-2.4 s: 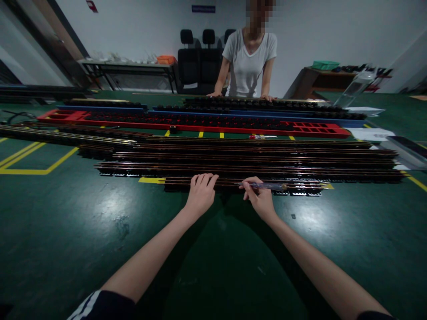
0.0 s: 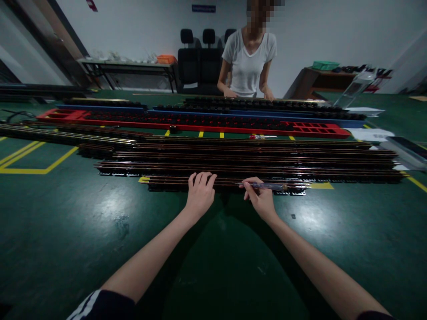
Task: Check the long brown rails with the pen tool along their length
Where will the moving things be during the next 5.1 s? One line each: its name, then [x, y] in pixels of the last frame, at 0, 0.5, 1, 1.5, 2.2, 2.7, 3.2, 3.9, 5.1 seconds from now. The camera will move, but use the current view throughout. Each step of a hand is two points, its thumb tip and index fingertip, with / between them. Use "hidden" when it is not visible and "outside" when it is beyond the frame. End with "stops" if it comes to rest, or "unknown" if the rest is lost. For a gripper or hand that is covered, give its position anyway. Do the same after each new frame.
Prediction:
long brown rail: [227, 185] [227, 185] [227, 185] [227, 185] [227, 184] [221, 184] [221, 184] [213, 184] [213, 184]

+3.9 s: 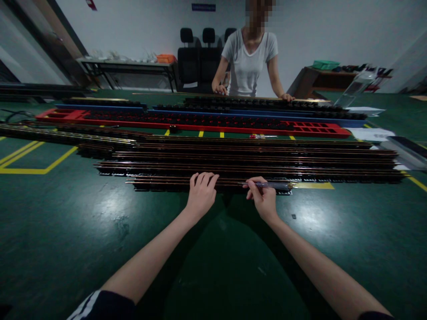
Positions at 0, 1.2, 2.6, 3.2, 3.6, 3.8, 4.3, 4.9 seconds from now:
long brown rail: [213, 184] [213, 184] [212, 184] [204, 184] [203, 184] [201, 184] stops

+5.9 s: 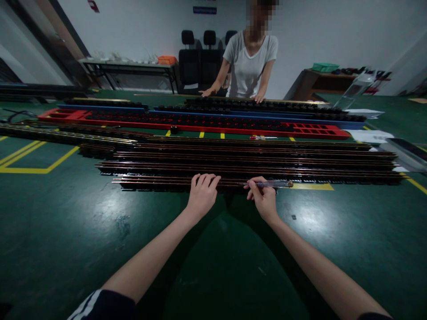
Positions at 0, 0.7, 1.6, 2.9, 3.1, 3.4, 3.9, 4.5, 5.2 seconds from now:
long brown rail: [199, 185] [199, 185] [193, 184] [189, 184] [186, 184] stops

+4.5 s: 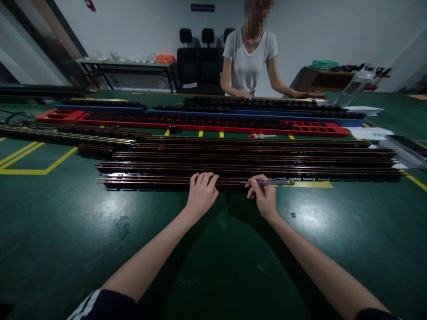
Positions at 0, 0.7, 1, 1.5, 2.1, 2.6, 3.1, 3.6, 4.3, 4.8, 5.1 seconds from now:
purple pen tool: [270, 182] [268, 184] [269, 184] [270, 185] [271, 183] [271, 183] [275, 183] [276, 182] [281, 180] stops
right hand: [252, 179]/[249, 183] [250, 181]/[248, 184] [250, 181]/[247, 184] [251, 181]/[248, 184] [251, 180]/[249, 182] [252, 180]/[249, 183] [256, 179]/[253, 182] [256, 179]/[254, 182] [263, 178]/[261, 182] stops

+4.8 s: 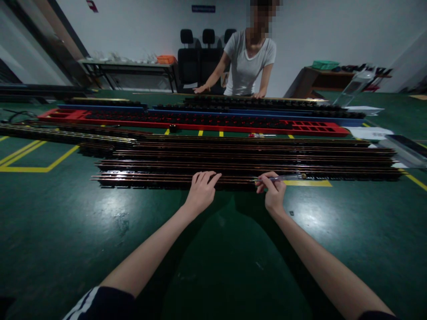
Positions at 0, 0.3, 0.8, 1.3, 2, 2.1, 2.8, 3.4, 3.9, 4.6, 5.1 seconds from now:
purple pen tool: [281, 178] [281, 179] [280, 178] [280, 179] [280, 179] [281, 179] [283, 179] [278, 189] [251, 195] [246, 189] [245, 189]
long brown rail: [175, 181] [175, 181] [175, 181] [175, 181] [175, 181] [175, 181] [175, 182] [176, 182] [184, 182] [196, 183] [205, 184]
right hand: [262, 176]/[260, 179] [262, 176]/[261, 179] [263, 176]/[261, 178] [261, 176]/[260, 179] [262, 176]/[261, 179] [262, 176]/[261, 179] [266, 176]/[263, 177] [263, 176]/[261, 174] [241, 184]/[240, 186] [233, 188]/[242, 184] [240, 187]/[241, 183]

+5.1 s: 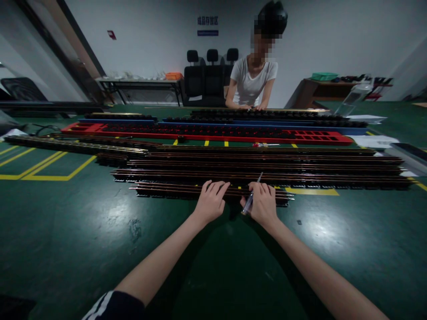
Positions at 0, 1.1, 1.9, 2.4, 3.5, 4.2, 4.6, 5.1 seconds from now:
purple pen tool: [251, 197] [252, 198] [251, 198] [251, 199] [250, 201] [240, 171] [230, 173] [230, 174]
long brown rail: [212, 192] [234, 194] [251, 193] [258, 194] [273, 195] [266, 194] stops
left hand: [220, 197]/[229, 184] [223, 196]/[227, 184] [226, 195]/[227, 184] [226, 194]/[226, 184] [210, 183]/[215, 180] [203, 182]/[203, 192] stops
right hand: [247, 196]/[247, 191] [253, 199]/[248, 195] [255, 198]/[248, 195] [247, 195]/[247, 195] [251, 200]/[246, 198] [224, 170]/[221, 176] [217, 174]/[222, 176] [218, 175]/[222, 178]

